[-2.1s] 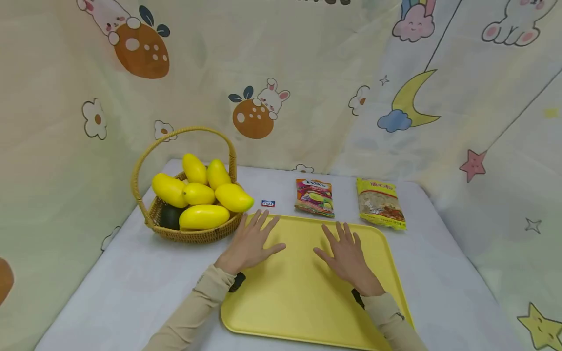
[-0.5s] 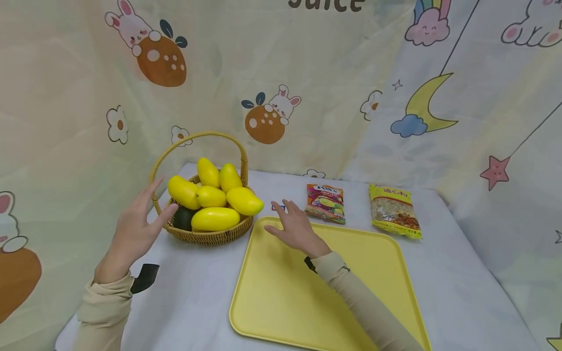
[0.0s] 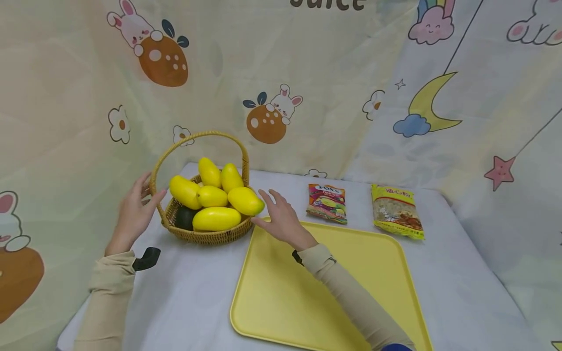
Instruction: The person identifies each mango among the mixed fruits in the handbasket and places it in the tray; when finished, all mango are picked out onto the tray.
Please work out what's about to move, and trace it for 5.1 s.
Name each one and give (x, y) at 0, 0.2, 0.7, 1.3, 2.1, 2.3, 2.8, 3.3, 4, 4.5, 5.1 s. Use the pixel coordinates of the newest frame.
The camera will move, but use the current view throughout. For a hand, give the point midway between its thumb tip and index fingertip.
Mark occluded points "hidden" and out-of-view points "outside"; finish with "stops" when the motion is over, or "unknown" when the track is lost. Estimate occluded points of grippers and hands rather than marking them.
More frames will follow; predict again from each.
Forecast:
yellow mango: (246, 202) (246, 202) (243, 202) (243, 199) (269, 218) (268, 224) (267, 228) (266, 227) (271, 230) stops
right hand: (256, 205) (253, 203) (241, 201) (242, 201) (270, 220) (269, 225) (269, 230) (267, 225) (230, 214) (221, 218) (220, 218)

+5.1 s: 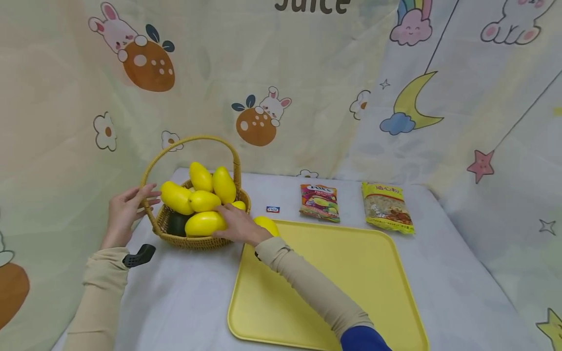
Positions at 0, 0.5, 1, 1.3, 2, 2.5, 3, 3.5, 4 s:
yellow mango: (207, 224) (206, 224) (208, 223) (210, 220) (253, 202) (280, 208) (287, 219) (285, 226) (286, 228)
right hand: (212, 223) (211, 223) (212, 222) (215, 219) (259, 202) (286, 209) (292, 221) (292, 228) (292, 221)

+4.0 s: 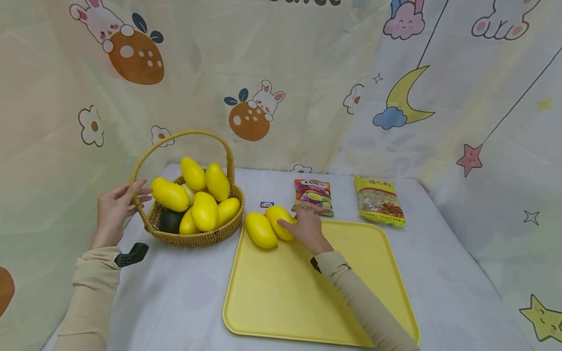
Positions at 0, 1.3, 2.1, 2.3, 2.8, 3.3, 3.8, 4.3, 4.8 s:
right hand: (287, 217) (240, 201) (212, 199) (205, 200) (198, 201) (195, 207) (195, 208) (197, 207) (203, 201)

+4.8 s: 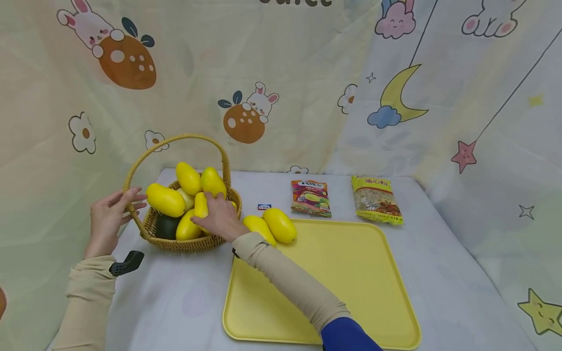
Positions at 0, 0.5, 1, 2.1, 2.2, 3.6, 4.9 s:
yellow mango: (203, 208) (218, 205) (241, 204) (296, 210) (300, 212) (301, 229) (302, 232)
right hand: (199, 206) (215, 203) (238, 202) (294, 207) (298, 209) (301, 226) (294, 216)

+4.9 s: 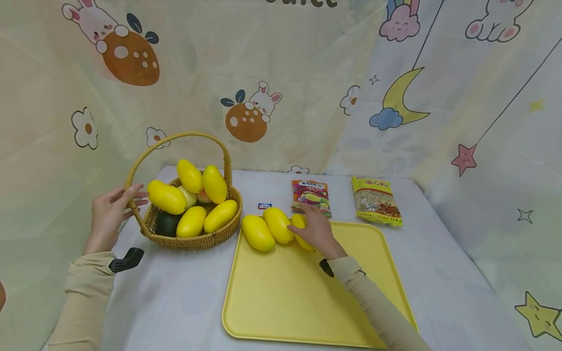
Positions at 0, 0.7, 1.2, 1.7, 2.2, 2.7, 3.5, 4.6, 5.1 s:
yellow mango: (214, 184) (214, 184) (214, 184) (214, 184) (213, 182) (211, 180) (210, 181) (231, 182) (271, 185)
right hand: (295, 216) (263, 206) (236, 198) (216, 188) (210, 179) (208, 178) (207, 178) (229, 181) (269, 184)

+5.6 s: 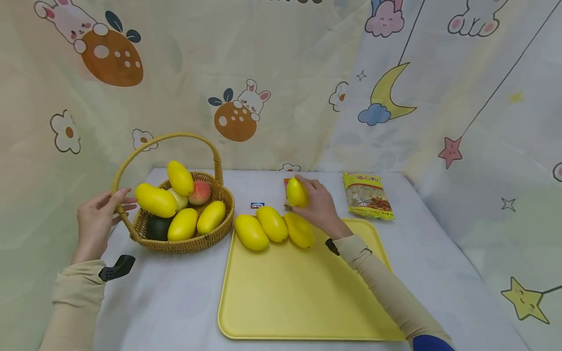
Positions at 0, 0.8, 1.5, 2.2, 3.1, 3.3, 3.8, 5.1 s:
yellow mango: (297, 193) (321, 217) (323, 231) stops
right hand: (296, 192) (322, 216) (321, 225) (315, 216) (249, 203) (235, 205) (212, 209) (204, 221)

